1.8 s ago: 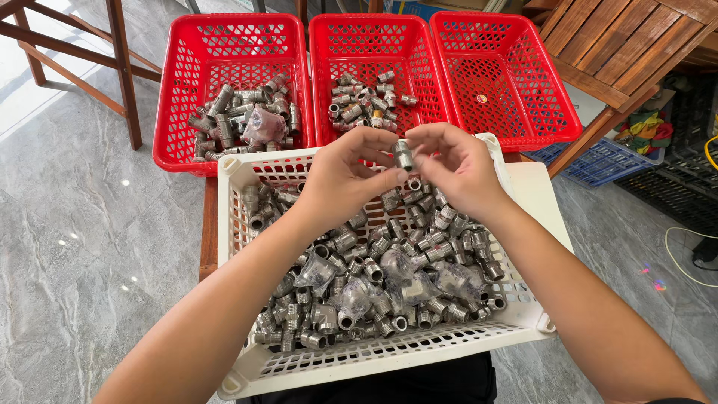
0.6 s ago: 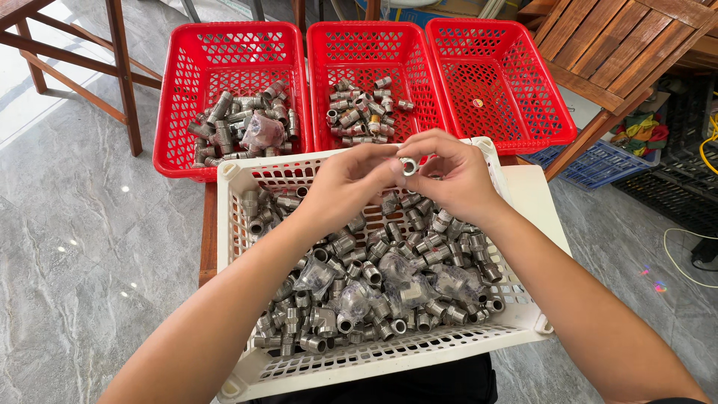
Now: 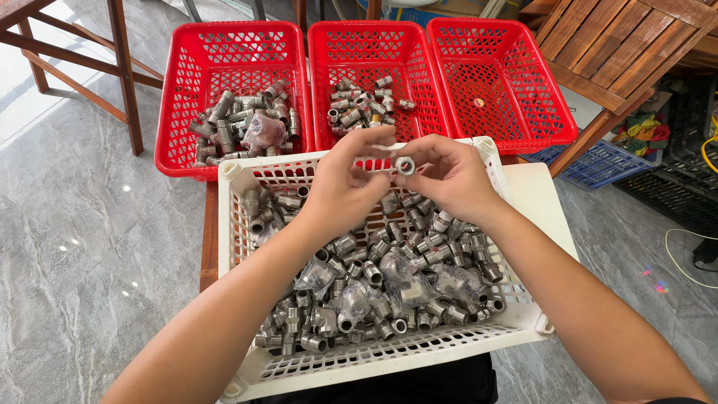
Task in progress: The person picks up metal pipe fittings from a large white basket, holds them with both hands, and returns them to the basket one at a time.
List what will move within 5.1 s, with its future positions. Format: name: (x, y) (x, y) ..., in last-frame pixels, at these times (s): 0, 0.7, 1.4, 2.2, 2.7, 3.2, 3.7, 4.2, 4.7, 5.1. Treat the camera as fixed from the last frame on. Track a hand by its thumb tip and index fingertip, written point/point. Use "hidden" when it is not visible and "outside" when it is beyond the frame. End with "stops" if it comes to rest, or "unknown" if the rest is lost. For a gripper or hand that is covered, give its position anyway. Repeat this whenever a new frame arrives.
silver threaded pipe fitting: (405, 166) (402, 155) (376, 105) hidden hidden hidden hidden hidden hidden hidden
silver threaded pipe fitting: hidden hidden hidden hidden hidden (395, 170) (397, 156) stops
left hand: (387, 172)/(393, 131) (396, 168)/(394, 143) (368, 116)/(370, 100) (384, 163)/(384, 158) (375, 225)/(377, 222) (396, 179)/(399, 182) (387, 158)/(387, 145) (391, 164)/(390, 147) stops
right hand: (392, 182)/(396, 156) (400, 167)/(402, 144) (377, 117)/(377, 97) (399, 158)/(394, 153) (406, 229)/(419, 207) (405, 172)/(393, 160) (395, 168)/(403, 146) (398, 168)/(402, 143) (398, 164)/(402, 142) (400, 162)/(400, 142)

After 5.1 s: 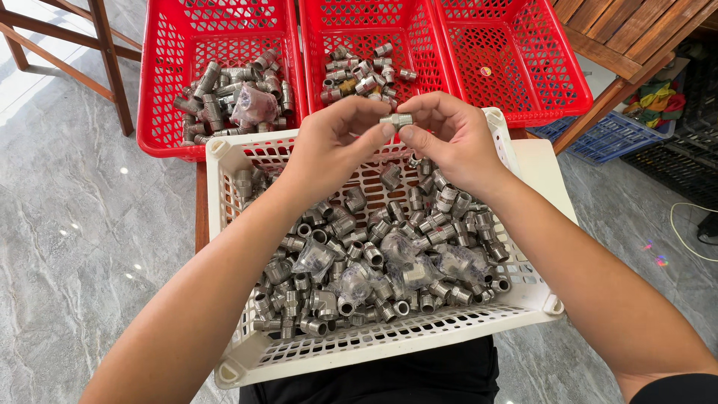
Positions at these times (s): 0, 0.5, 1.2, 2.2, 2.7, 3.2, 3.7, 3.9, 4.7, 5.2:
silver threaded pipe fitting: (396, 120) (398, 118) (397, 127) (398, 129) (401, 120) (394, 123) (400, 134) (401, 124) (368, 73) hidden
left hand: (392, 130)/(390, 113) (394, 130)/(391, 111) (399, 156)/(385, 139) (401, 140)/(398, 122) (391, 143)/(391, 96) (405, 150)/(391, 105) (406, 152)/(397, 126) (402, 142)/(396, 118) (360, 86)/(365, 69) (377, 108)/(379, 105)
right hand: (400, 133)/(400, 111) (400, 133)/(400, 109) (394, 144)/(397, 124) (391, 141)/(400, 119) (396, 141)/(402, 110) (410, 126)/(402, 106) (389, 145)/(400, 121) (402, 141)/(401, 113) (377, 78)/(375, 68) (399, 111)/(393, 109)

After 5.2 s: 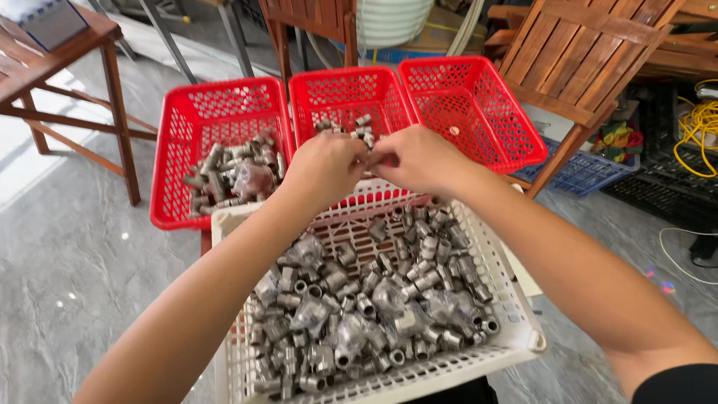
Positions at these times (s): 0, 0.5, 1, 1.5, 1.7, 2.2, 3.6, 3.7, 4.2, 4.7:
silver threaded pipe fitting: hidden hidden (367, 205) (369, 191) (370, 191) (374, 191) stops
left hand: (358, 169)/(360, 166) (386, 259)/(385, 256) (369, 210)/(369, 194) (367, 199)/(365, 183) (371, 205)/(366, 183) (367, 197)/(364, 179) (370, 203)/(366, 182) (370, 201)/(368, 188) (368, 203)/(370, 190) (377, 214)/(370, 175)
right hand: (376, 171)/(371, 169) (416, 237)/(422, 220) (374, 210)/(372, 196) (378, 201)/(375, 182) (375, 202)/(373, 184) (377, 199)/(377, 180) (380, 196)/(381, 176) (379, 194)/(379, 174) (371, 210)/(372, 185) (377, 208)/(380, 179)

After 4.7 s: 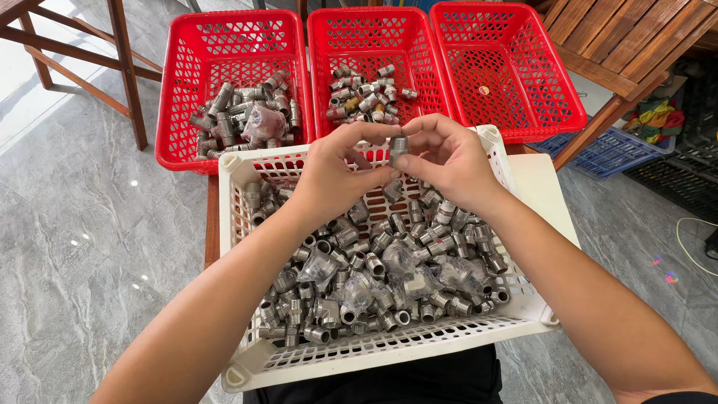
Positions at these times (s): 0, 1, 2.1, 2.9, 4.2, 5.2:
silver threaded pipe fitting: (398, 148) (398, 146) (394, 149) (382, 79) hidden hidden
left hand: (397, 170)/(395, 126) (399, 152)/(395, 133) (403, 173)/(389, 134) (373, 88)/(381, 67) (391, 216)/(392, 214) (392, 182)/(384, 145)
right hand: (397, 164)/(404, 133) (393, 163)/(396, 138) (407, 154)/(401, 134) (385, 93)/(384, 67) (421, 196)/(416, 179) (399, 171)/(398, 152)

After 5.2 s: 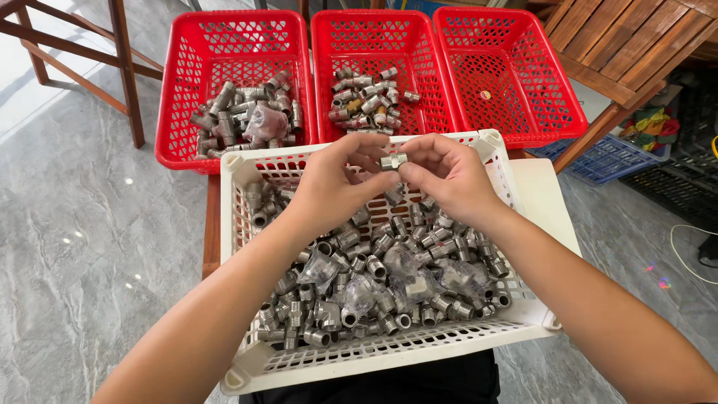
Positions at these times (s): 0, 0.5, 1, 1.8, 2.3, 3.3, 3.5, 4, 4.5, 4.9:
silver threaded pipe fitting: (394, 162) (402, 163) (401, 161) (402, 160) (403, 160) (403, 171) (401, 165) (404, 170) (408, 168) (400, 166)
left hand: (394, 180)/(387, 143) (399, 178)/(393, 147) (397, 174)/(395, 146) (394, 170)/(396, 148) (396, 170)/(397, 150) (410, 188)/(403, 157) (402, 183)/(396, 145) (409, 178)/(405, 156) (396, 176)/(396, 138) (406, 185)/(397, 147)
right hand: (400, 170)/(400, 151) (404, 172)/(402, 153) (403, 172)/(402, 151) (406, 174)/(408, 147) (403, 174)/(402, 150) (400, 184)/(400, 156) (417, 168)/(406, 151) (397, 181)/(403, 159) (397, 185)/(400, 162) (413, 170)/(404, 154)

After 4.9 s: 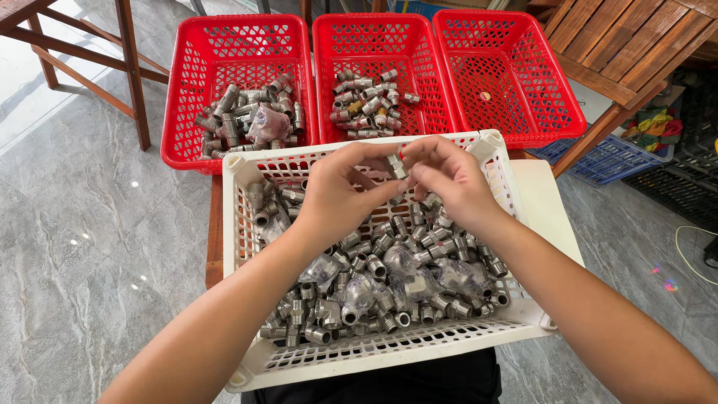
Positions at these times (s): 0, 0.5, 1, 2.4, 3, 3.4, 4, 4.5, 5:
left hand: (403, 185)/(394, 148) (407, 187)/(397, 152) (394, 178)/(393, 150) (363, 104)/(366, 99) (393, 246)/(388, 244) (383, 229)/(383, 227) (377, 223)/(377, 223) (383, 225)/(383, 225) (395, 177)/(391, 171)
right hand: (411, 170)/(402, 155) (393, 185)/(404, 159) (403, 173)/(405, 154) (383, 98)/(375, 94) (423, 225)/(411, 214) (417, 219)/(412, 214) (431, 223)/(428, 221) (427, 225)/(415, 226) (396, 192)/(398, 159)

